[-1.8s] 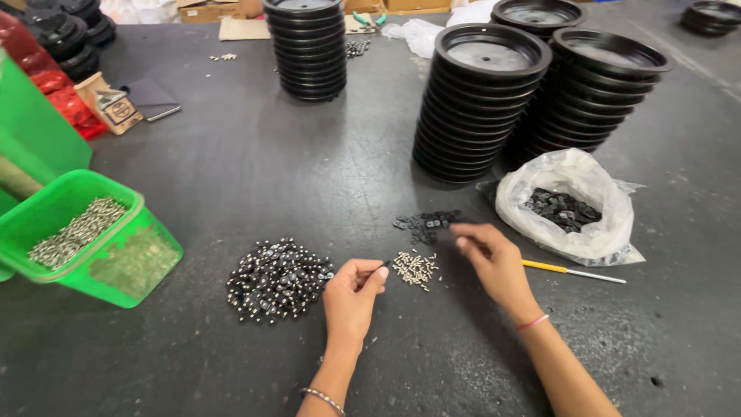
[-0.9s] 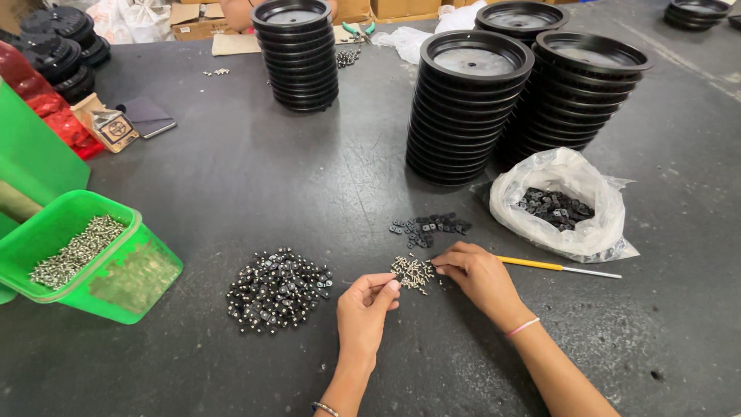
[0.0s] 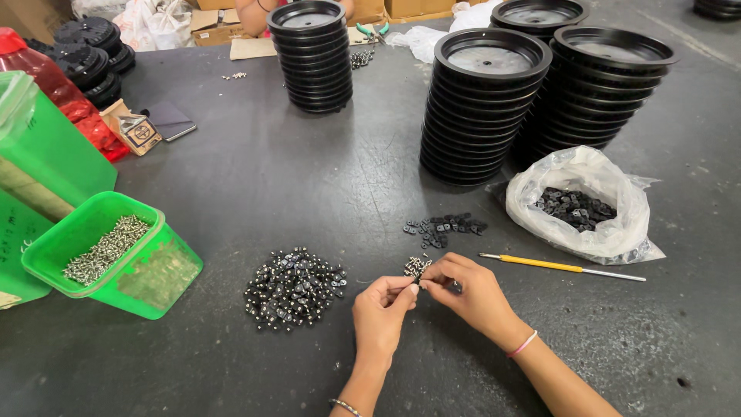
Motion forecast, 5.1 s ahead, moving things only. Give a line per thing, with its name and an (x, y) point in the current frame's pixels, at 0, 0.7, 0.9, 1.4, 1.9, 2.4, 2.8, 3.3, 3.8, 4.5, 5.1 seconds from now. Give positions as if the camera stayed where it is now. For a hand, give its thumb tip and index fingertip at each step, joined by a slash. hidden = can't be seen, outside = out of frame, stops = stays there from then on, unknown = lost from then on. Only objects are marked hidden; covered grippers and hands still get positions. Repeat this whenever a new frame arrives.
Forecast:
left hand: (415, 287)/(414, 280) (418, 288)/(418, 279) (402, 279)/(401, 275) (415, 286)/(413, 276) (422, 287)/(421, 282) (406, 282)/(402, 276) (313, 277)/(298, 261) (398, 279)/(392, 261) (406, 278)/(404, 272) stops
right hand: (426, 286)/(427, 279) (437, 284)/(431, 271) (442, 298)/(443, 291) (437, 279)/(431, 273) (434, 280)/(427, 275) (445, 262)/(438, 255) (448, 246)/(445, 236) (436, 264)/(422, 258) (438, 259)/(436, 252) (427, 263)/(422, 253) (418, 272)/(414, 267)

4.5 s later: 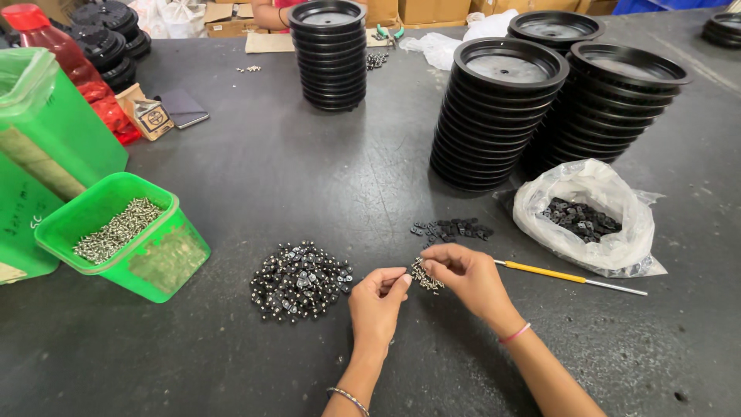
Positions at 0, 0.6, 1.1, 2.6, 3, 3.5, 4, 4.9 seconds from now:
small black plastic piece: (409, 272) (411, 273) (415, 277) (382, 267) (379, 270) (407, 269) (409, 272) (414, 272)
left hand: (407, 277)/(406, 270) (410, 278)/(407, 273) (410, 280)/(409, 275) (385, 270)/(389, 268) (384, 269)/(387, 268) (404, 275)/(402, 273) (407, 277)/(406, 276) (413, 279)/(412, 265)
right hand: (430, 266)/(425, 255) (420, 273)/(417, 268) (424, 275)/(418, 269) (447, 261)/(446, 256) (425, 269)/(422, 260) (417, 275)/(418, 267) (418, 276)/(419, 268) (426, 267)/(417, 269)

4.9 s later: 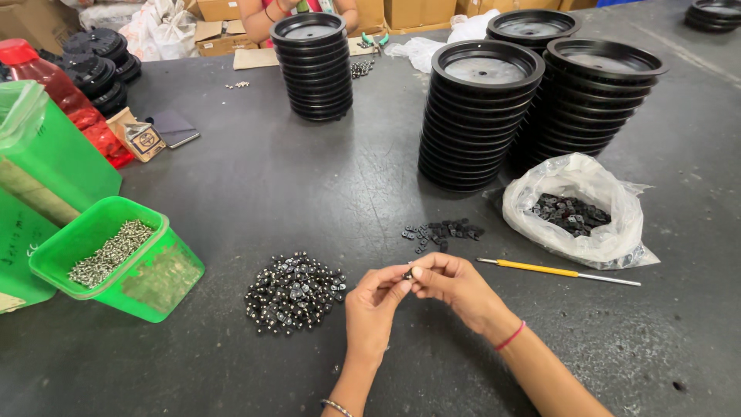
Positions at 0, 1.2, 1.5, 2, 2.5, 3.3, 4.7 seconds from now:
yellow-handled screwdriver: (559, 272) (477, 264) (477, 262) (471, 273) (465, 271) (558, 270) (558, 270)
small black plastic piece: (409, 276) (383, 269) (384, 270) (391, 277) (391, 278) hidden hidden
left hand: (408, 283)/(406, 269) (382, 274)/(386, 265) (383, 273)/(387, 266) (389, 279)/(391, 271) (392, 281)/(394, 275) (311, 288)/(302, 266) (407, 287)/(406, 281)
right hand: (420, 270)/(412, 273) (428, 275)/(423, 262) (429, 272)/(425, 261) (429, 274)/(424, 267) (431, 280)/(426, 272) (503, 252)/(506, 245) (459, 290)/(457, 286)

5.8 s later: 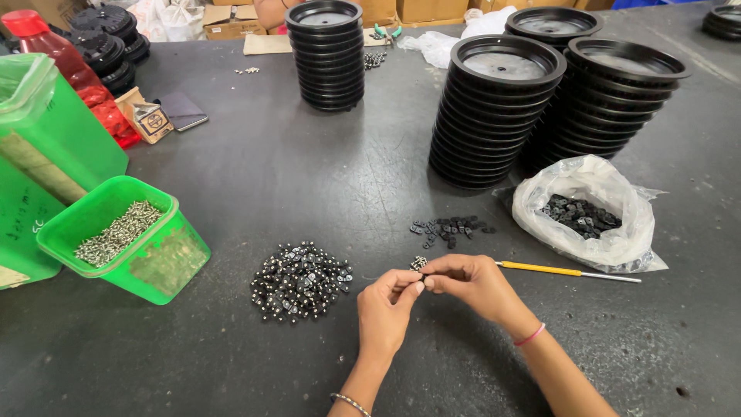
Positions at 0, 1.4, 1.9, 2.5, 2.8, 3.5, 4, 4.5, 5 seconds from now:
small black plastic piece: (423, 279) (402, 270) (417, 277) (424, 280) (426, 282) hidden hidden hidden hidden
left hand: (418, 282)/(419, 277) (402, 276)/(404, 263) (417, 283)/(413, 277) (422, 285)/(421, 280) (426, 286)/(425, 282) (333, 270)/(326, 255) (407, 282)/(402, 270) (416, 280)/(412, 278) (410, 283)/(408, 270)
right hand: (432, 280)/(423, 272) (456, 279)/(451, 272) (437, 277)/(434, 271) (435, 279)/(432, 271) (435, 280)/(429, 276) (440, 255)/(431, 243) (453, 255)/(451, 247) (456, 273)/(451, 265) (448, 270)/(448, 264)

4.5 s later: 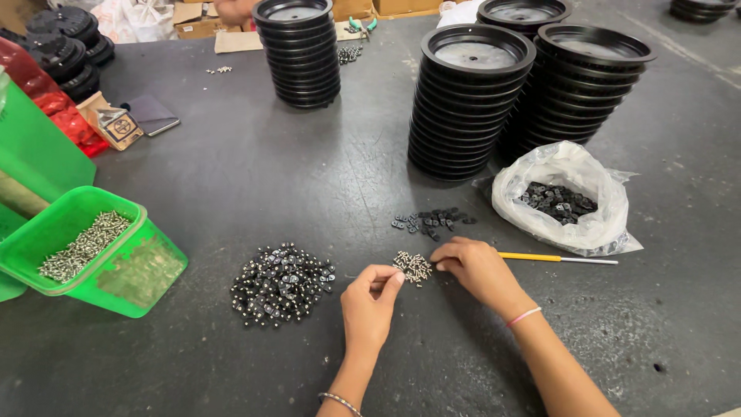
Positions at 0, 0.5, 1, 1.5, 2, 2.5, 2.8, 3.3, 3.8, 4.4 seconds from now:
small black plastic piece: (401, 272) (396, 271) (401, 270) (402, 271) (406, 270) (376, 258) (381, 262) (391, 267) (403, 271) (406, 273)
left hand: (399, 274)/(396, 273) (394, 278)/(392, 265) (398, 276)/(397, 269) (400, 277)/(399, 270) (404, 279)/(404, 268) (372, 265)/(372, 260) (382, 269)/(382, 257) (390, 274)/(393, 268) (401, 276)/(399, 269) (403, 278)/(402, 272)
right hand: (439, 266)/(434, 257) (431, 263)/(431, 257) (411, 272)/(408, 268) (411, 273)/(404, 265) (413, 272)/(406, 267) (426, 287)/(423, 283) (420, 289)/(420, 283) (418, 265)/(409, 256) (414, 271)/(410, 265) (416, 274)/(409, 264)

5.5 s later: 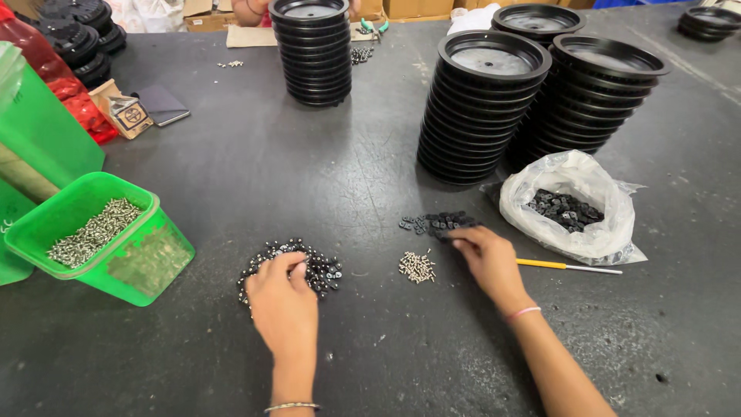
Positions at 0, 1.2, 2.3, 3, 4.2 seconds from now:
left hand: (303, 267)/(300, 258) (391, 273)/(393, 265) (400, 275)/(400, 269) (389, 267)/(390, 260) (392, 270)/(395, 266)
right hand: (456, 243)/(452, 232) (433, 253)/(428, 245) (413, 271)/(413, 261) (436, 262)/(434, 252) (432, 256)/(431, 252)

